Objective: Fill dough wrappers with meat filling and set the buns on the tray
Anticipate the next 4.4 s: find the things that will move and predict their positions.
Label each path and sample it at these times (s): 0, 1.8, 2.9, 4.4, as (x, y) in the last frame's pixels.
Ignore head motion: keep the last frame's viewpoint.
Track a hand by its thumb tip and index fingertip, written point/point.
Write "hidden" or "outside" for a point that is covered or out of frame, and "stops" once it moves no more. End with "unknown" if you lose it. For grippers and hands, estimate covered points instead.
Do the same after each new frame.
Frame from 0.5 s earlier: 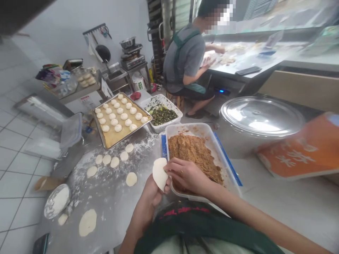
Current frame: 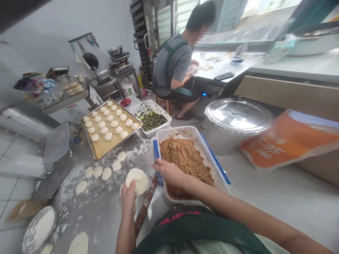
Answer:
round dough wrapper: (137, 181) (149, 179) (145, 189) (158, 182)
flat metal filling spatula: hidden (202, 186) hidden (210, 189)
left hand: (137, 179)/(135, 176) (146, 182)/(143, 173) (138, 187)/(140, 177) (147, 179)/(154, 172)
right hand: (162, 172)/(155, 169) (216, 186)/(210, 188) (196, 199)/(197, 200) (229, 196)/(217, 195)

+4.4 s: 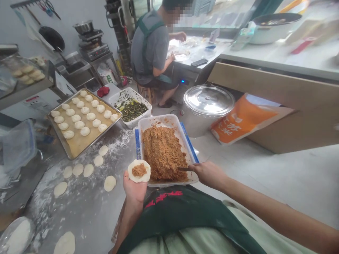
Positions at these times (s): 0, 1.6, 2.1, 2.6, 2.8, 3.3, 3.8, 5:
round dough wrapper: (139, 171) (139, 175) (139, 175) (139, 175) (139, 172) (148, 155) (146, 152) (145, 155)
flat metal filling spatula: (185, 169) (182, 171) (183, 168) (181, 173) (182, 171) (154, 152) (148, 154) (171, 141)
left hand: (128, 169)/(134, 162) (129, 173)/(138, 166) (129, 173)/(138, 165) (128, 173)/(138, 166) (129, 170)/(137, 163) (134, 149)/(146, 143) (132, 148)/(142, 142) (134, 153)/(140, 147)
right hand: (200, 171)/(190, 172) (193, 172)/(186, 172) (192, 169)/(188, 172) (191, 172)/(186, 176) (187, 169)/(190, 176) (174, 159)/(158, 152) (171, 160)/(155, 154) (184, 147)/(175, 142)

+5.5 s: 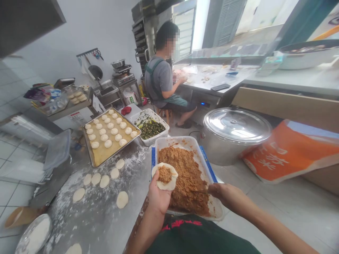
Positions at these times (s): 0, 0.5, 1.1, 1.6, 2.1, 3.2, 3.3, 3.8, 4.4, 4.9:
round dough wrapper: (165, 176) (174, 184) (176, 187) (176, 188) (175, 190) (170, 186) (169, 180) (168, 178) (164, 170) (167, 174)
flat metal filling spatula: (204, 189) (200, 196) stops
left hand: (159, 171)/(162, 167) (171, 176)/(171, 172) (176, 180)/(174, 171) (176, 183)/(177, 176) unknown
right hand: (214, 192)/(211, 197) (202, 188)/(197, 185) (176, 178)/(172, 170) (174, 178)/(170, 174) (174, 179)/(170, 177) (171, 173)/(166, 173) (171, 167)/(169, 168) (173, 171)/(169, 169) (170, 165)/(170, 168) (172, 170)/(170, 168)

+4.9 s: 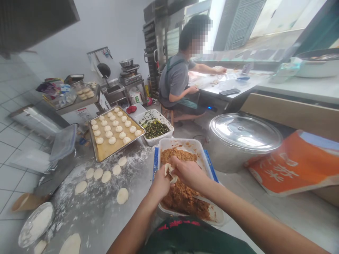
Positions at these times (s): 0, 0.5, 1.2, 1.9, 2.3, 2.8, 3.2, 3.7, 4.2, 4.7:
round dough wrapper: (170, 174) (169, 173) (169, 174) (168, 176) (165, 176) stops
left hand: (173, 175)/(175, 167) (171, 171)/(168, 162) (174, 172)/(176, 168) (158, 161)/(171, 169) (153, 160)/(169, 168) (154, 160)/(169, 167) unknown
right hand: (176, 170)/(174, 168) (174, 169)/(173, 169) (174, 171)/(170, 170) (173, 174)/(171, 172) (171, 173)/(170, 174) (171, 172)/(171, 174) (172, 173)/(168, 171) (172, 175)/(171, 177) (172, 172)/(169, 174) (170, 169)/(171, 174)

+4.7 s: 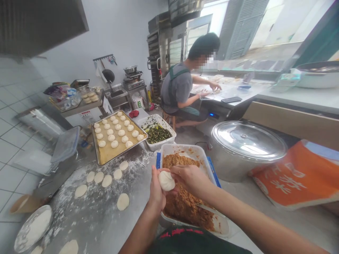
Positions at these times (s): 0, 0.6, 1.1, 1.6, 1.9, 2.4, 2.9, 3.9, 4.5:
round dough wrapper: (166, 181) (167, 181) (167, 179) (168, 180) (167, 182) (168, 185) (168, 184) (169, 186) (168, 187)
left hand: (154, 166)/(169, 171) (155, 165)/(172, 176) (155, 165)/(172, 175) (157, 164)/(173, 175) (157, 164)/(173, 176) (159, 166)/(175, 178) (159, 166)/(175, 180) stops

